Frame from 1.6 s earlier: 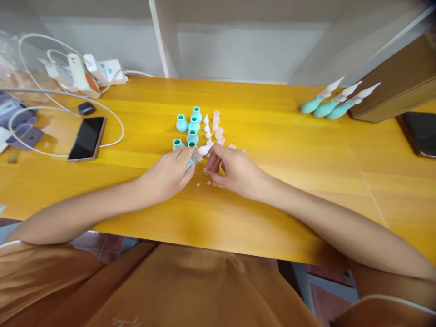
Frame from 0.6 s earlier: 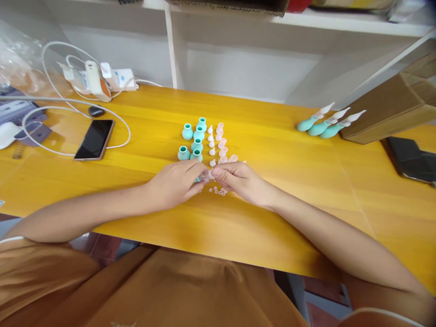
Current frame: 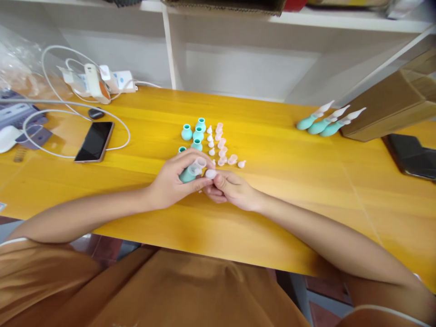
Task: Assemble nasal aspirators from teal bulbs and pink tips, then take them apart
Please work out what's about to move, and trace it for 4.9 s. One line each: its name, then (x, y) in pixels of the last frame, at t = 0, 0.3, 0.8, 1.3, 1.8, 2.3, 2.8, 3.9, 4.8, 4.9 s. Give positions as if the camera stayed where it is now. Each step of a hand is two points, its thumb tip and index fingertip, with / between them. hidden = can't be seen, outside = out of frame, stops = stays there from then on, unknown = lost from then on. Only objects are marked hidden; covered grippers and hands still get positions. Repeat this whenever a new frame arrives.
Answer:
teal bulb: (187, 174) (187, 172) (188, 171) (192, 179) (198, 187) (199, 197) (198, 194) (194, 184) (186, 143) (172, 124)
translucent pink tube: (198, 166) (197, 162) (198, 163) (201, 175) (210, 185) hidden hidden (234, 148) stops
pale pink nozzle tip: (211, 174) (207, 171) (207, 170) (209, 176) (211, 182) (214, 189) (217, 197) (210, 184) (247, 150) (247, 151)
left hand: (214, 181)/(209, 172) (211, 176)/(204, 171) (209, 176)/(204, 172) (207, 182)/(206, 178) (204, 192)/(206, 184) (205, 199)/(203, 195) (216, 205)/(217, 188) (212, 191)/(208, 179) (192, 147)/(194, 135) (181, 132)/(181, 120)
right hand: (215, 174)/(213, 188) (221, 174)/(209, 166) (215, 177)/(213, 175) (214, 190)/(220, 182) (198, 190)/(220, 194) (205, 195)/(227, 204) (230, 140)/(253, 156) (200, 198)/(205, 181) (240, 157)/(242, 150) (242, 158)/(242, 150)

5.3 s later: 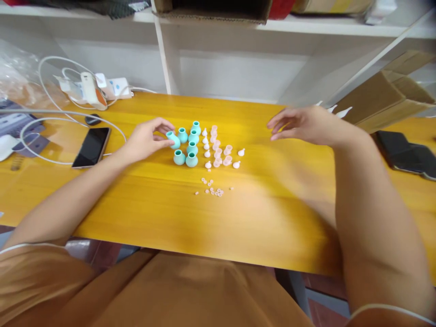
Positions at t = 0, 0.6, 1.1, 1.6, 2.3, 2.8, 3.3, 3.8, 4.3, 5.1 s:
teal bulb: (173, 140) (180, 146) stops
teal bulb: (296, 124) (296, 124) (300, 120) (246, 157) (189, 182) (191, 185) (190, 185) (191, 184) (188, 185) (180, 181)
translucent pink tube: (307, 115) (307, 115) (311, 111) (255, 137) (203, 176) (203, 181) (203, 181) (202, 179) (199, 182) (192, 183)
pale pink nozzle tip: (313, 108) (313, 108) (284, 118) (253, 129) (213, 172) (210, 179) (211, 177) (211, 176) (208, 178) (201, 183)
left hand: (176, 144)/(172, 132) (183, 145)/(178, 136) (171, 127)/(172, 129) (181, 156)/(180, 153) (192, 186)/(190, 188) (191, 191)/(188, 191) (191, 193)/(186, 191) (191, 191)/(187, 190) (189, 190)/(193, 188) (204, 191)/(203, 183)
right hand: (272, 139)/(270, 129) (331, 106)/(332, 94) (317, 109)/(311, 105) (263, 119)/(252, 130) (198, 191)/(192, 169) (201, 186)/(194, 175) (207, 196)/(209, 185) (214, 189)/(209, 180) (204, 176)/(208, 190) (211, 185)/(195, 170)

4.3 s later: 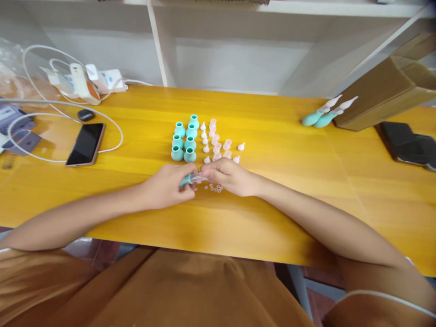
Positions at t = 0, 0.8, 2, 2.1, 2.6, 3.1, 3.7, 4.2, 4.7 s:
teal bulb: (186, 181) (178, 178) (190, 187) (191, 187) (188, 182) (189, 183) (190, 184) (191, 180) (191, 195)
translucent pink tube: (197, 178) (190, 179) (198, 191) (198, 189) (197, 186) (196, 195) (201, 187) (203, 182) (213, 193)
pale pink nozzle tip: (206, 174) (198, 180) hidden hidden (197, 178) (202, 178) (239, 151) stops
left hand: (187, 187)/(192, 184) (202, 188)/(201, 179) (198, 183)/(196, 183) (197, 180)/(196, 181) (195, 181)/(197, 178) (196, 187)/(197, 187) (198, 185)/(198, 179) (197, 183)/(201, 177) (202, 204)/(199, 197)
right hand: (202, 172)/(207, 186) (210, 181)/(193, 165) (198, 190)/(198, 176) (200, 186)/(198, 175) (203, 192)/(204, 176) (199, 181)/(201, 180) (246, 148)/(242, 153) (228, 149)/(236, 156) (198, 216)/(205, 213)

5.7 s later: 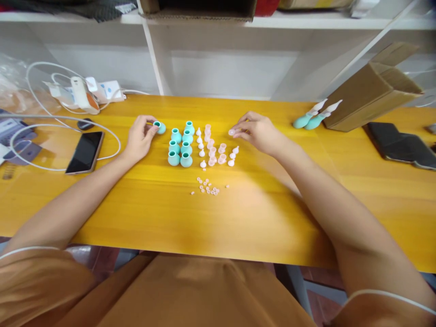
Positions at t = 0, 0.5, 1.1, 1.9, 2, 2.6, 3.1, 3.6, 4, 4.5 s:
translucent pink tube: (233, 133) (234, 139) (232, 135) (216, 141) (216, 141) (216, 142) (217, 142) (217, 142) (220, 143) (223, 142)
left hand: (157, 126)/(157, 123) (162, 131)/(163, 125) (163, 135)/(161, 123) (161, 135)/(164, 124) (160, 135)/(164, 125) (160, 137)/(166, 126) (161, 136)/(166, 126) (160, 137)/(166, 125) stops
right hand: (232, 134)/(229, 134) (232, 142)/(228, 140) (233, 139)/(231, 137) (233, 134)/(220, 135) (235, 133)/(222, 133) (227, 137)/(214, 141) (222, 144)/(218, 141) stops

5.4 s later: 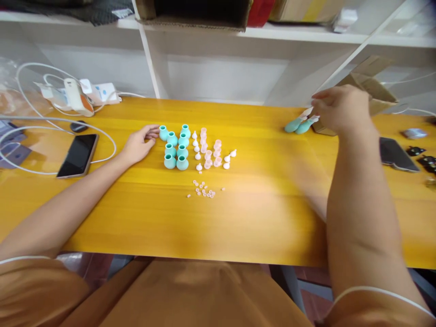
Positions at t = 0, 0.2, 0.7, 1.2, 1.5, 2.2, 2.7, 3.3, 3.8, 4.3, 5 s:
teal bulb: (292, 126) (292, 126) (281, 117) (181, 172) (186, 181) (188, 181) (177, 190) (176, 181) (182, 188) (177, 183) (179, 188)
translucent pink tube: (303, 117) (303, 117) (292, 106) (196, 162) (195, 167) (191, 176) (189, 182) (188, 176) (195, 186) (191, 181) (193, 191)
pale pink nozzle tip: (309, 111) (306, 108) (299, 100) hidden hidden hidden (200, 177) (191, 185) (192, 186) (194, 187) hidden
left hand: (154, 141)/(160, 128) (154, 141)/(159, 127) (141, 126)/(143, 126) (188, 180)/(196, 157) (190, 184)/(199, 176) (189, 184)/(194, 177) (193, 191)/(192, 180) (198, 190)/(188, 178) (196, 196)/(189, 182) (198, 193)/(187, 178) (196, 196)/(191, 186)

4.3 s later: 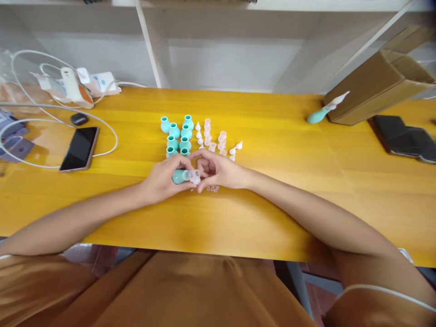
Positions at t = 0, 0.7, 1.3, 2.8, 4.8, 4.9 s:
teal bulb: (179, 176) (182, 182) (182, 179) (183, 182) (154, 137) (154, 137)
translucent pink tube: (193, 174) (195, 185) (195, 178) (209, 179) (219, 128) (219, 128)
pale pink nozzle tip: (196, 181) hidden hidden (238, 135) stops
left hand: (200, 187)/(189, 171) (199, 190)/(194, 180) (197, 188)/(192, 175) (194, 191)/(192, 177) (150, 127)/(145, 120) (148, 128)/(142, 123)
right hand: (196, 194)/(189, 163) (199, 193)/(186, 167) (190, 194)/(187, 170) (187, 192)/(210, 195) unknown

